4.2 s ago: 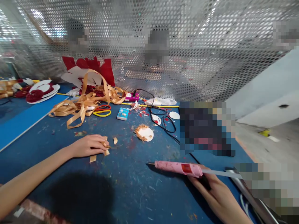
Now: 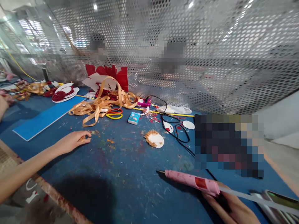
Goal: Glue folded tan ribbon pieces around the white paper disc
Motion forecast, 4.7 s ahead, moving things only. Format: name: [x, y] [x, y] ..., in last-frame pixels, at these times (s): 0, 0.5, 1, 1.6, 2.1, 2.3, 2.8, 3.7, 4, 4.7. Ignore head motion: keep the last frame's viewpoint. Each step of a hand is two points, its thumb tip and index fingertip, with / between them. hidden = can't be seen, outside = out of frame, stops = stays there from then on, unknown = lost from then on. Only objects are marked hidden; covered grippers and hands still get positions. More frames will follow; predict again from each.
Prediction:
pink hot glue gun: [192, 182] [191, 180] [192, 176] [205, 180] [254, 178] [256, 177] [279, 201] [214, 199] [216, 199] [235, 208]
white paper disc with tan ribbon fringe: [155, 139] [155, 139] [155, 139] [155, 139] [159, 137] [160, 138] [160, 174] [160, 187] stops
bunch of small cut tan ribbon pieces: [87, 136] [123, 137] [135, 138] [135, 139] [132, 137] stops
left hand: [91, 138]/[91, 138] [124, 135]/[124, 137] [140, 144]/[139, 139] [141, 140]/[140, 138] [164, 145]/[162, 136] [165, 148]/[165, 136] [157, 191]/[169, 164] [152, 196]/[168, 171] [152, 195]/[168, 172] [152, 193]/[168, 169]
right hand: [206, 195]/[201, 185] [206, 192]/[199, 182] [208, 189]/[201, 178] [213, 191]/[208, 186] [232, 187]/[234, 185] [234, 188]/[234, 185] [226, 195]/[245, 214] [214, 199]/[223, 211] [216, 200]/[225, 214] [232, 197]/[239, 209]

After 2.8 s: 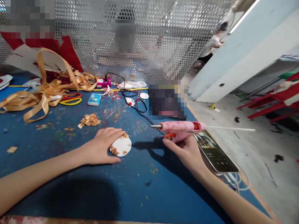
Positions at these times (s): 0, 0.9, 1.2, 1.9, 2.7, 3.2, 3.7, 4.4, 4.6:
pink hot glue gun: [182, 128] [155, 146] [156, 145] [166, 145] [155, 136] stops
white paper disc with tan ribbon fringe: [121, 145] [121, 155] [121, 156] [121, 154] [124, 153] [126, 160] [127, 162] [128, 160] [128, 159]
left hand: [119, 160]/[126, 134] [114, 165]/[126, 140] [114, 165]/[126, 141] [115, 163]/[125, 138] [121, 166]/[125, 138] [121, 173]/[128, 143] [121, 175]/[128, 144] [122, 174]/[128, 143] [123, 174]/[127, 141]
right hand: [162, 139]/[172, 146] [157, 145]/[162, 151] [158, 146]/[163, 152] [166, 139]/[170, 145] [129, 165]/[127, 165] [143, 150]/[142, 152] [140, 152]/[139, 154] [149, 146]/[145, 143] [149, 146]/[147, 144]

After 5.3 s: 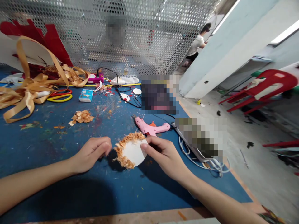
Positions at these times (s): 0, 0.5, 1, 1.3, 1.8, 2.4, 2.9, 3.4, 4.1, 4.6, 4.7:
pink hot glue gun: [149, 129] [149, 129] [149, 129] [149, 129] [149, 129] [149, 129] [149, 129] [149, 129] [150, 133] [147, 136] [147, 136]
white paper disc with tan ribbon fringe: [132, 151] [127, 164] [111, 146] [114, 156] [116, 163] [116, 162] [116, 162] [117, 160] [117, 161] [114, 158] [114, 158]
left hand: [111, 142]/[106, 157] [119, 162]/[119, 144] [113, 143]/[112, 141] [117, 150]/[117, 148] [120, 157]/[121, 158] [118, 155]/[117, 154] [117, 155]/[117, 153] [118, 152]/[114, 142] [117, 153]/[121, 137] [89, 118]/[90, 118] [86, 117]/[88, 119]
right hand: [141, 144]/[142, 153] [133, 153]/[138, 163] [149, 135]/[148, 141] [140, 148]/[137, 145] [136, 157]/[131, 159] [134, 159]/[129, 161] [135, 157]/[129, 157] [151, 141]/[142, 136] [163, 133]/[153, 127] [154, 136]/[148, 134] [154, 137]/[148, 133]

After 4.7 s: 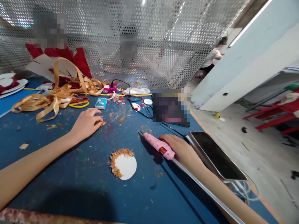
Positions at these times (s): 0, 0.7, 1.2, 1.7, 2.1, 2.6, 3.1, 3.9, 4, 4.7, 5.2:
pink hot glue gun: [159, 146] [158, 146] [158, 146] [166, 150] [175, 161] [158, 170] [156, 171] [150, 159] [154, 159] [160, 139] [160, 139]
bunch of small cut tan ribbon pieces: [100, 123] [96, 121] [93, 120] stops
small tan ribbon piece: hidden hidden [108, 130] [116, 140] [123, 160] [127, 158] [128, 158] [127, 159] stops
left hand: [101, 121]/[102, 123] [103, 123]/[99, 126] [113, 122]/[107, 125] [119, 135]/[117, 130] [126, 156]/[130, 159] [117, 172]/[120, 165] [119, 173]/[123, 163] [116, 177]/[121, 164] [115, 177]/[121, 164] [118, 174]/[120, 164] [119, 175]/[121, 164]
right hand: [165, 147]/[159, 144] [166, 147]/[159, 144] [165, 147]/[159, 144] [164, 148]/[159, 146] [166, 157]/[164, 157] [158, 161]/[159, 168] [156, 160]/[162, 171] [158, 162]/[163, 166] [159, 159]/[167, 163] [144, 157]/[141, 157] [133, 158]/[131, 161]

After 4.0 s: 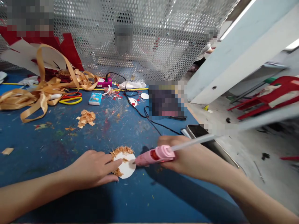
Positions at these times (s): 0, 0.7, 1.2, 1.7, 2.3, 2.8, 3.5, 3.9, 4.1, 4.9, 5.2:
pink hot glue gun: [154, 156] [158, 135] stops
white paper disc with tan ribbon fringe: [123, 162] [123, 163] [122, 163] [126, 165] [129, 164] stops
small tan ribbon piece: [126, 160] [125, 159] [125, 160] [138, 162] [134, 167] [133, 167] [135, 170] [136, 165] [136, 164] [136, 162] [136, 162]
left hand: [114, 177]/[119, 163] [117, 174]/[119, 163] [118, 176]/[120, 163] [127, 156]/[131, 155] [135, 164]/[136, 162] [134, 167]/[131, 166] [136, 168]/[134, 171] [135, 170]/[137, 162] [134, 164]/[136, 161] [132, 160]/[132, 164] [132, 160]/[134, 163]
right hand: [159, 156]/[168, 160] [144, 155]/[141, 155] [132, 157]/[130, 160] [144, 160]/[145, 165] [141, 164]/[141, 169] [140, 166]/[137, 169] [139, 170]/[137, 169] [143, 162]/[140, 165] [141, 160]/[141, 163] [140, 164]/[139, 164] [140, 163]/[139, 166]

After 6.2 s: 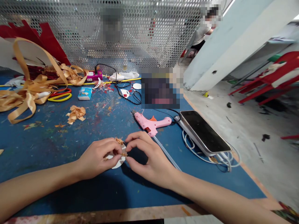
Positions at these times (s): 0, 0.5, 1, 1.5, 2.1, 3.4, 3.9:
pink hot glue gun: [149, 124] [149, 124] [149, 124] [149, 124] [149, 124] [148, 126] [161, 155]
small tan ribbon piece: [124, 154] [123, 156] [122, 155] [122, 157] [122, 158] [112, 154] [112, 153]
left hand: [121, 153]/[121, 158] [120, 154]/[122, 157] [119, 154]/[123, 154] [118, 156]/[118, 157] [120, 156]/[112, 157] [110, 151]/[102, 149] [111, 151]/[105, 151]
right hand: [129, 155]/[126, 153] [128, 154]/[126, 156] [128, 155]/[126, 158] [127, 157]/[125, 159] [127, 156]/[125, 158] [166, 125]/[152, 118] [157, 137]/[152, 142]

